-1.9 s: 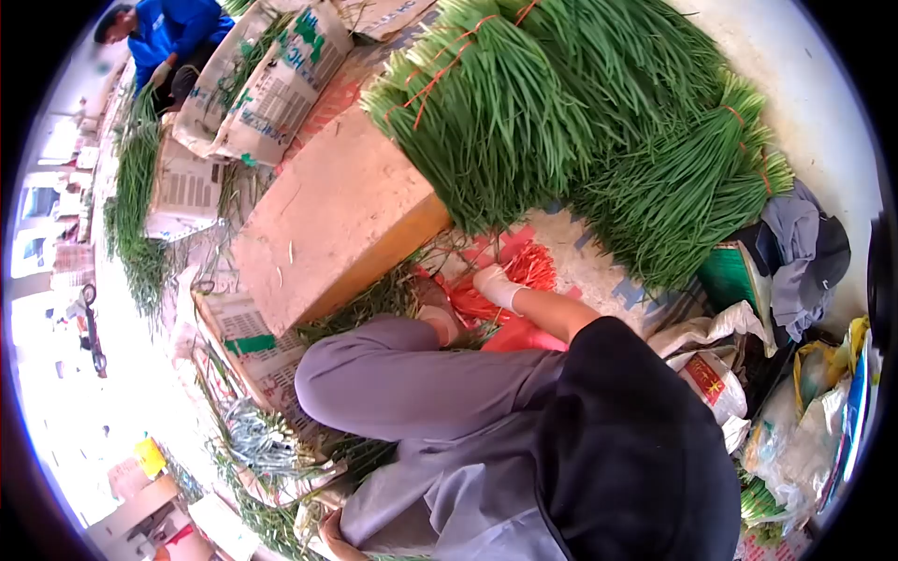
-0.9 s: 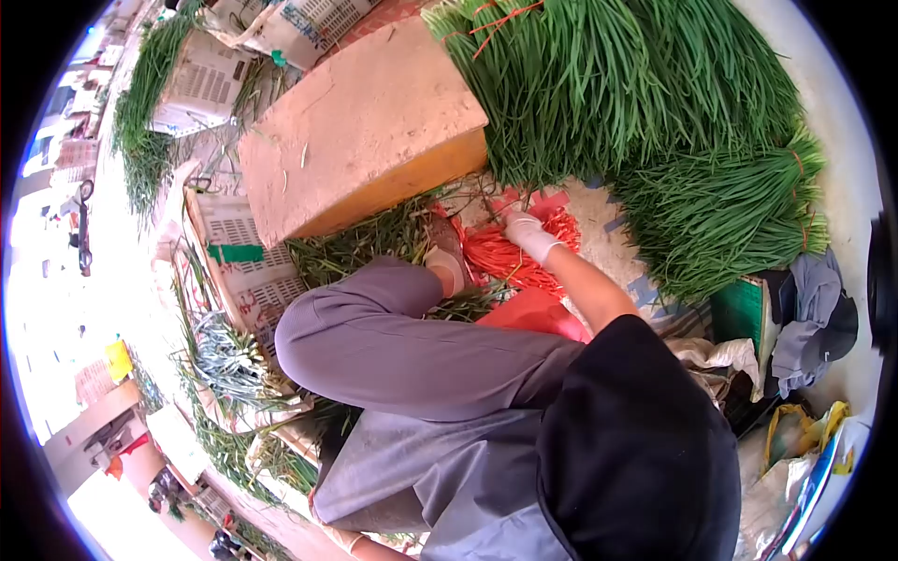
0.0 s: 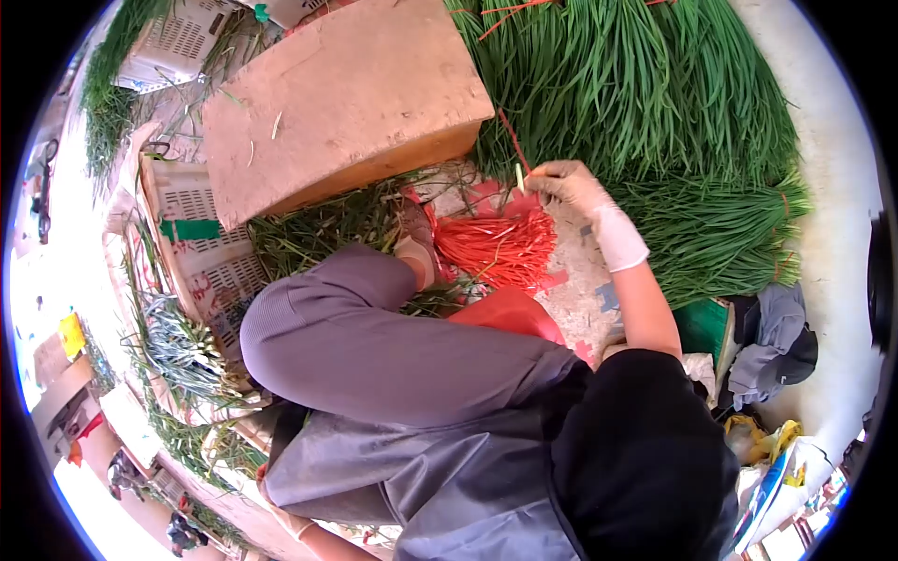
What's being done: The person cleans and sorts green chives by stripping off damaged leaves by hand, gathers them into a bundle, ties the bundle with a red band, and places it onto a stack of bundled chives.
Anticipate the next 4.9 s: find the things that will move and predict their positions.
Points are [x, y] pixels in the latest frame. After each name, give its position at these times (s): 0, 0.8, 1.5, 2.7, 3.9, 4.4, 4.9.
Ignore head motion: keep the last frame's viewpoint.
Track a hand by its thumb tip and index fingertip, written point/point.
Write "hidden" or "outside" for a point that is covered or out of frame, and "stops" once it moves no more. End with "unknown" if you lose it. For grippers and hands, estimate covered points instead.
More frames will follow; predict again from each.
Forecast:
red band: [514, 142] [255, 162] [234, 212] stops
bunch of green chives: hidden hidden [235, 431] [245, 449] [245, 460] [245, 467] [253, 466]
left hand: [269, 479]/[269, 476] [258, 487]/[256, 484] [255, 448]/[256, 437] [256, 447]/[258, 440] [258, 458]/[257, 450] [248, 457]/[249, 444] [257, 457]/[258, 454]
right hand: [528, 185]/[526, 187] [212, 108]/[219, 93] [267, 433]/[271, 418] [288, 392]/[301, 379] [220, 395]/[215, 383] [230, 431]/[234, 428] [321, 362]/[325, 353]

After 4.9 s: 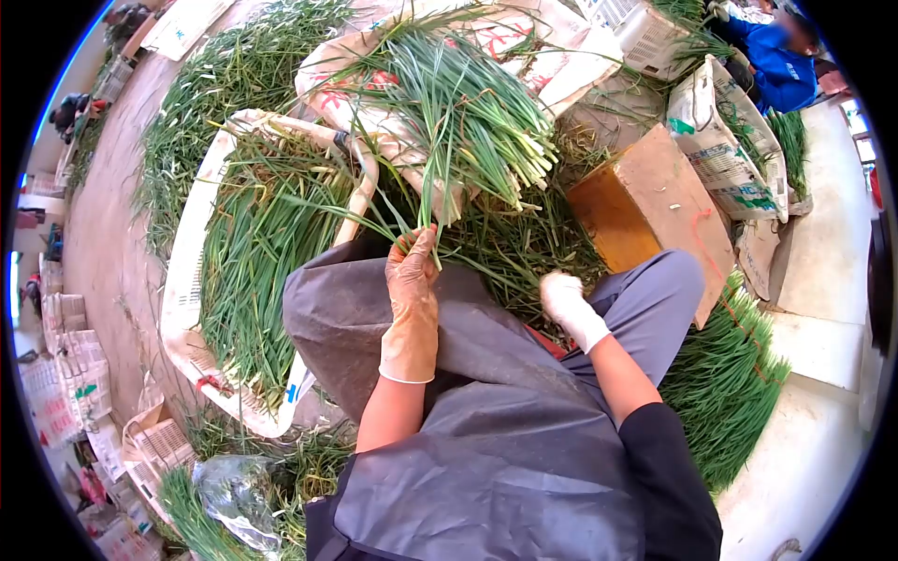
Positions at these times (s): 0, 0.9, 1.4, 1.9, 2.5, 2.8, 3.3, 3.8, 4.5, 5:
bunch of green chives: [393, 224] [467, 223] [409, 225] [330, 233] [391, 223] [419, 226] [348, 232] [435, 224] [377, 223] [322, 232]
left hand: [430, 234]/[428, 233] [476, 255]/[475, 253] [431, 248]/[430, 246] [377, 239]/[381, 233] [430, 239]/[432, 232] [456, 245]/[458, 242] [392, 235]/[409, 231] [462, 240]/[468, 244] [408, 235]/[403, 231] [350, 244]/[344, 235]
right hand: [534, 282]/[543, 282] [487, 240]/[489, 251] [488, 252]/[482, 266] [456, 198]/[463, 208] [516, 248]/[503, 266] [483, 264]/[477, 254] [510, 213]/[527, 216] [486, 271]/[489, 280] [513, 239]/[509, 250] [420, 258]/[430, 256]

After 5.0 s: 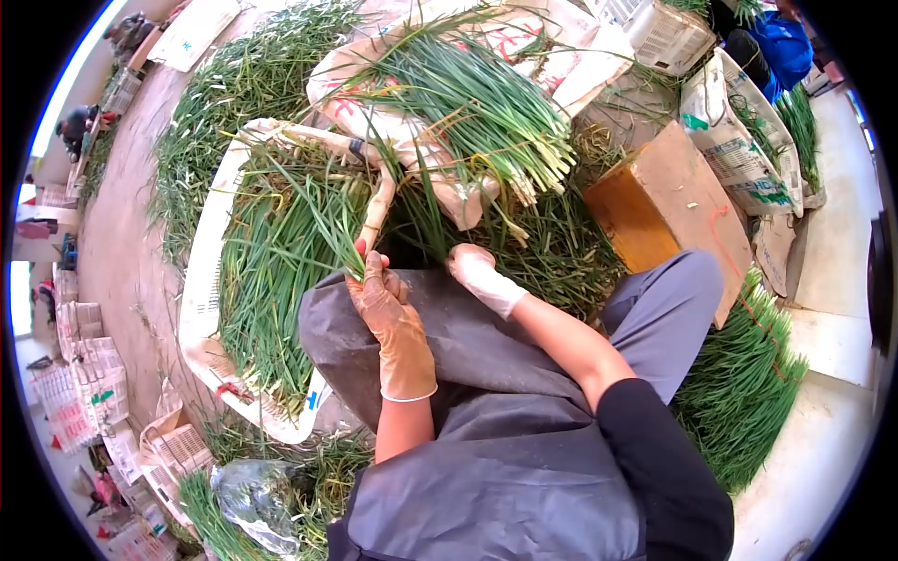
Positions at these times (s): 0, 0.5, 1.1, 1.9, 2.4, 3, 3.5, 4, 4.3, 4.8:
bunch of green chives: [341, 241] [336, 238] [324, 245] [414, 224] [341, 205] [430, 223] [438, 213] [431, 232] [385, 229] [423, 220]
left hand: [369, 252]/[363, 244] [372, 258]/[367, 250] [353, 264]/[362, 252] [423, 263]/[444, 247] [398, 224]/[423, 222] [467, 246]/[474, 244] [464, 237]/[476, 234] [476, 255]/[477, 254] [447, 246]/[447, 246] [465, 250]/[469, 244]
right hand: [440, 264]/[450, 262] [410, 258]/[416, 260] [407, 229]/[411, 228] [493, 242]/[499, 238] [511, 218]/[516, 223] [507, 253]/[500, 264] [491, 245]/[489, 243] [490, 270]/[486, 272] [520, 270]/[514, 276] [485, 264]/[486, 253]

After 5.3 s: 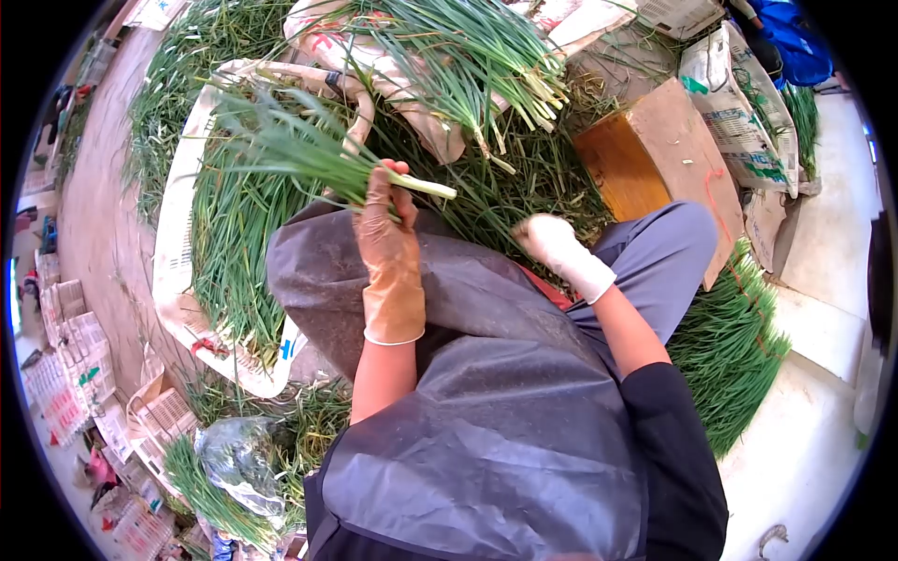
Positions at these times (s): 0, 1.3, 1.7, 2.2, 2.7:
bunch of green chives: [330, 158] [393, 146] [365, 154] [341, 162] [319, 137]
left hand: [380, 170]/[389, 165] [443, 175]/[441, 172] [415, 170]/[416, 165] [394, 166]/[394, 172] [368, 163]/[386, 159]
right hand: [514, 227]/[516, 228] [470, 156]/[461, 163] [481, 187]/[481, 172] [487, 208]/[494, 182] [481, 143]/[494, 143]

